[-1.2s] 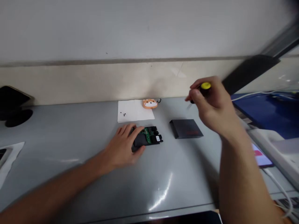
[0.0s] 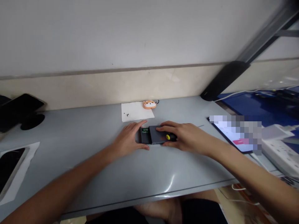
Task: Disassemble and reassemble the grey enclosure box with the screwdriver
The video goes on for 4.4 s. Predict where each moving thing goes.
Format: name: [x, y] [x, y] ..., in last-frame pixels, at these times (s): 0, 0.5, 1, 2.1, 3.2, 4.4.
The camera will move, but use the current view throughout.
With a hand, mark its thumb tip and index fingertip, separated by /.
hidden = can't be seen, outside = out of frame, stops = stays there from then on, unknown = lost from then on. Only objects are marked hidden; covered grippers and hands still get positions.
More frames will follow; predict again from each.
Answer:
black and yellow screwdriver: [175, 136] [164, 128] [155, 108] [155, 109] [152, 114] [152, 115]
enclosure base with green circuit board: [148, 136] [141, 136] [146, 130] [143, 126] stops
grey enclosure cover: [159, 134] [152, 131] [148, 123] [144, 118] [146, 117] [147, 118]
small black screw: hidden hidden hidden [135, 115] [133, 123] [133, 123]
left hand: [149, 149]/[147, 121] [147, 144]/[145, 125] [138, 124]/[137, 131] [137, 127]/[132, 118] [131, 126]/[134, 122] [133, 126]/[134, 122]
right hand: [164, 144]/[157, 130] [153, 134]/[148, 123] [164, 98]/[155, 107] [165, 99]/[158, 105] [160, 104]/[155, 109] [160, 104]/[155, 109]

